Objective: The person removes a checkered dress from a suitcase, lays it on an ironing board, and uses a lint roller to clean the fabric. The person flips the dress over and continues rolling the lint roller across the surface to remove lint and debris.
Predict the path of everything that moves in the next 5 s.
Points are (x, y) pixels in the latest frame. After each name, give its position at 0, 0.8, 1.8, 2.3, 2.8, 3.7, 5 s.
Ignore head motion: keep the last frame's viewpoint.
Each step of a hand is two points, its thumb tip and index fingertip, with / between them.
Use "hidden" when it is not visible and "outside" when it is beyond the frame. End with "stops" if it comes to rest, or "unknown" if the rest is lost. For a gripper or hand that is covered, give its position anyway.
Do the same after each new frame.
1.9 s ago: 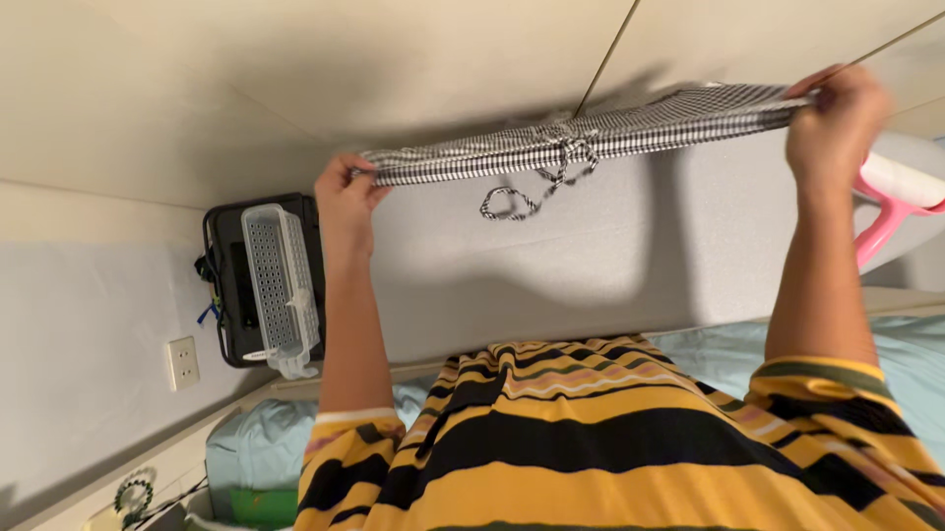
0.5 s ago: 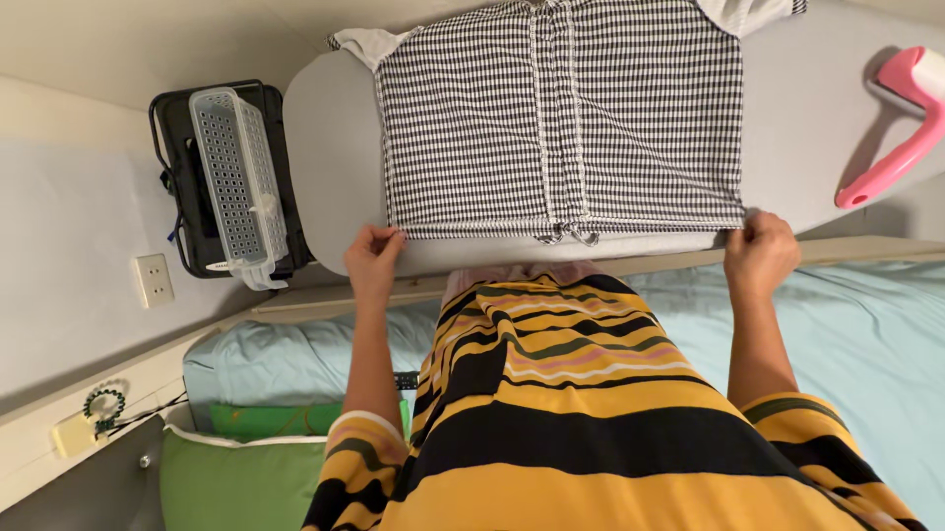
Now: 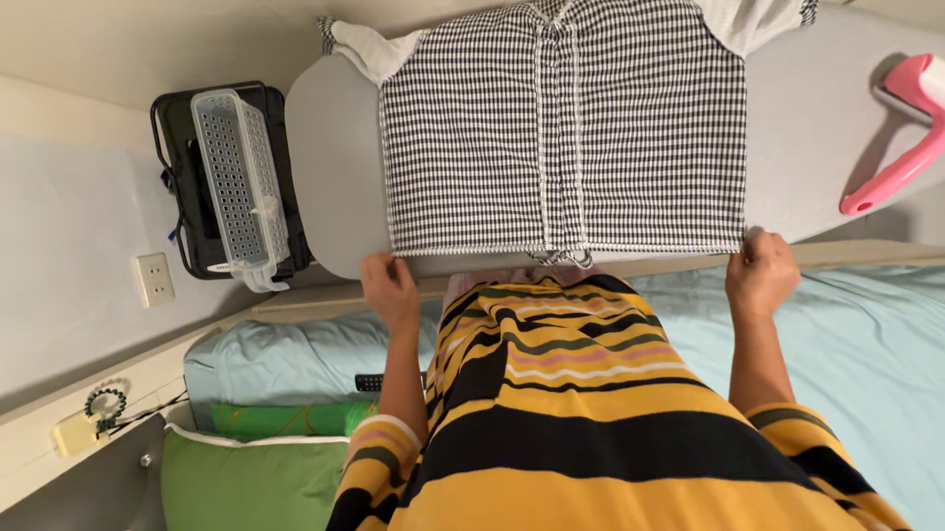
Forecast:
black and white checkered dress: (561, 125) (557, 130) (559, 132) (560, 138) (542, 141) (549, 136) (525, 144)
pink lint roller: (918, 127) (918, 127) (918, 127) (940, 132) (606, 145) (462, 217) (487, 239)
left hand: (396, 256)/(391, 259) (399, 256)/(391, 259) (399, 249)/(390, 254) (401, 252)/(394, 251) (411, 242)/(392, 247) (393, 242)/(390, 246) (404, 263)/(403, 223)
right hand: (746, 250)/(749, 253) (542, 263)/(580, 250) (681, 345)/(689, 334) (909, 155)/outside (657, 166)/(658, 153) (505, 220)/(510, 206) (536, 248)/(527, 242)

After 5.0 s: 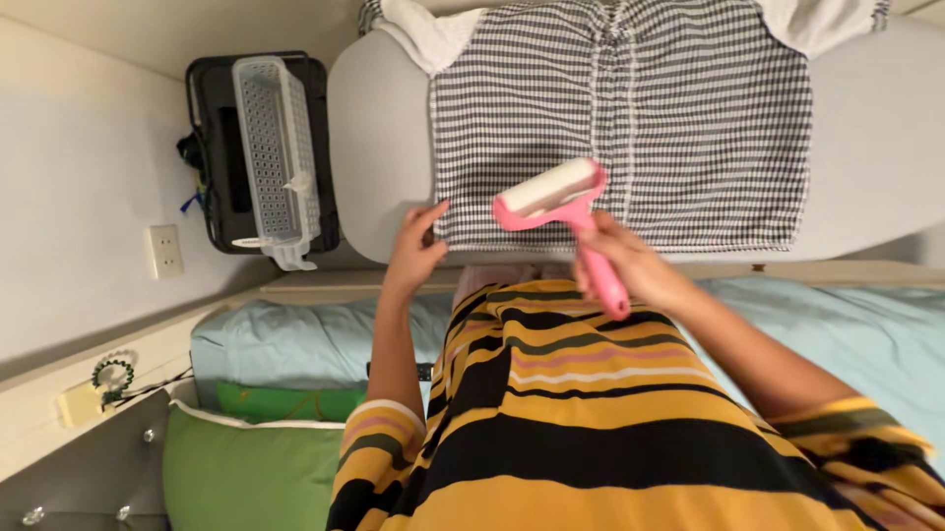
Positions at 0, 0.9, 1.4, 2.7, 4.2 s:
pink lint roller: (569, 218) (443, 27) (556, 233) (603, 156) (650, 264)
left hand: (443, 245)/(445, 204) (436, 262)/(436, 204) (478, 258)/(488, 238) (526, 286)/(548, 253) (593, 294)/(612, 262)
right hand: (595, 235)/(580, 229) (461, 69)/(471, 74) (573, 260)/(564, 264) (608, 198)/(606, 199) (657, 291)/(646, 301)

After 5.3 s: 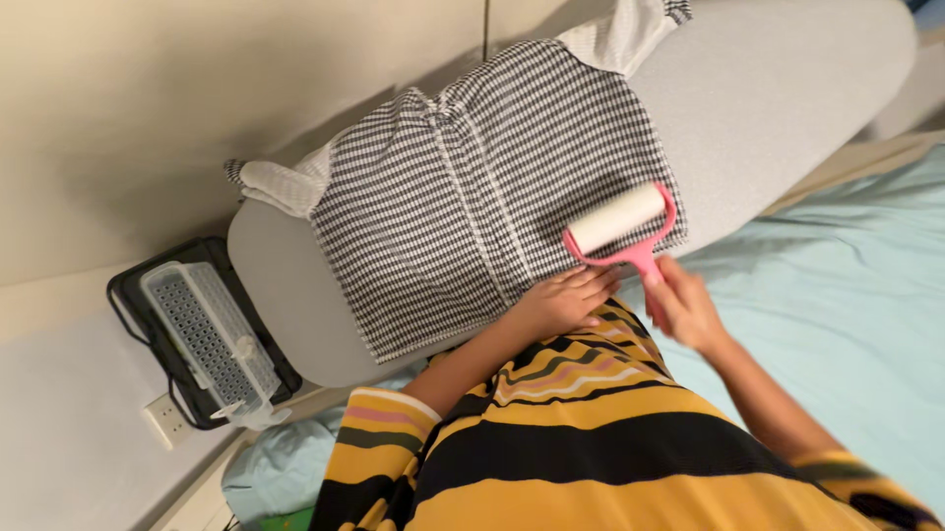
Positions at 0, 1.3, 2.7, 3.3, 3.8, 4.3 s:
black and white checkered dress: (475, 195) (475, 195) (475, 195) (496, 195) (503, 226) (486, 240)
pink lint roller: (632, 248) (678, 228) (798, 61) stops
left hand: (600, 327)/(618, 282) (640, 310)/(666, 249) (358, 234)/(343, 229) (363, 283)/(351, 294) (389, 339)/(382, 358) (289, 296)/(261, 282)
right hand: (648, 271)/(649, 286) (687, 248)/(680, 267) (682, 116)/(700, 112) (656, 183)/(687, 197) (681, 225)/(703, 237) (540, 211)/(541, 188)

